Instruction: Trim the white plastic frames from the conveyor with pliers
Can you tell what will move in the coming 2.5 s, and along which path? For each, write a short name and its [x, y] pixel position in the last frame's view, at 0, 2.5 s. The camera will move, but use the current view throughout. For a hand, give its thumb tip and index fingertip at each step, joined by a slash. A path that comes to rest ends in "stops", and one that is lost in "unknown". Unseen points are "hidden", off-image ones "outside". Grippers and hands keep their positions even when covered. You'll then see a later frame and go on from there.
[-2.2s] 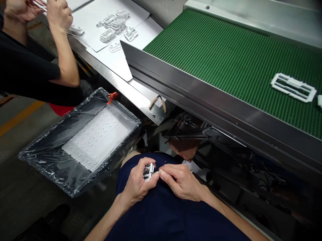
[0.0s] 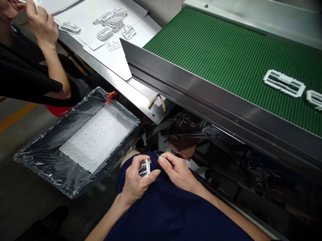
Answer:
pen-shaped trimming knife: [159, 155] [149, 85]
left hand: [156, 169]/[149, 159] [105, 15]/[101, 28]
right hand: [160, 160]/[160, 165] [132, 93]/[130, 86]

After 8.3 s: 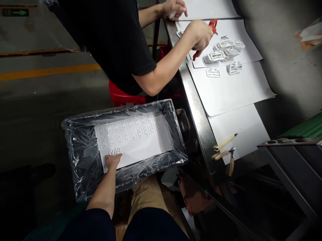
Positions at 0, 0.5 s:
small white plastic frame: [114, 153] [140, 160]
left hand: [118, 154]/[112, 155] [140, 158]/[144, 157]

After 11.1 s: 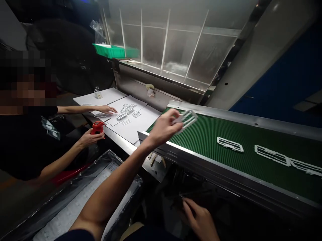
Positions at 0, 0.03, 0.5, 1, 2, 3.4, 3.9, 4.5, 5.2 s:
white plastic frame with tab: [184, 121] [174, 123] [108, 220] [112, 205] [159, 206] [166, 207] [166, 213] [162, 220] outside
tan-handled cutting pliers: [158, 158] [158, 158] hidden hidden [179, 193] [186, 193] [185, 197] [181, 204] [184, 225]
left hand: [182, 125]/[182, 122] [174, 125]/[173, 121] [111, 215]/[108, 211] [115, 204]/[110, 200] [158, 216]/[156, 194] [159, 206]/[158, 203] [156, 206]/[155, 209] [154, 204]/[153, 209] [166, 225]/[165, 236]
right hand: [181, 199]/[174, 195] [181, 199]/[174, 195] [148, 159]/[157, 155] [154, 161]/[156, 161] [172, 206]/[175, 201] [177, 204]/[179, 199] [177, 208]/[179, 203] [173, 218]/[175, 213] outside/[184, 233]

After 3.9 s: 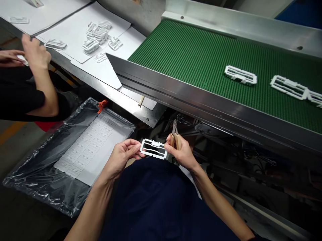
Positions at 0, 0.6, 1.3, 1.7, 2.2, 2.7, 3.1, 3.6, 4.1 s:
white plastic frame with tab: [153, 149] [150, 155] [153, 176] [154, 178] [155, 177] [154, 176] [159, 171] [162, 176] [164, 177]
tan-handled cutting pliers: [175, 136] [169, 143] [171, 164] [171, 166] [174, 164] [175, 163] [185, 158] [197, 166] [199, 169]
left hand: [142, 145]/[142, 147] [141, 144]/[140, 147] [153, 159]/[152, 165] [155, 159]/[152, 166] [157, 161]/[155, 168] [158, 156]/[156, 162] [163, 161]/[166, 155] [171, 168]/[170, 163] [174, 170]/[172, 167]
right hand: [166, 145]/[168, 141] [161, 153]/[163, 149] [179, 171]/[170, 161] [188, 173]/[175, 163] [186, 169]/[186, 165] [186, 168]/[186, 167] [188, 165]/[184, 158] [199, 171]/[188, 161] [199, 172]/[193, 167]

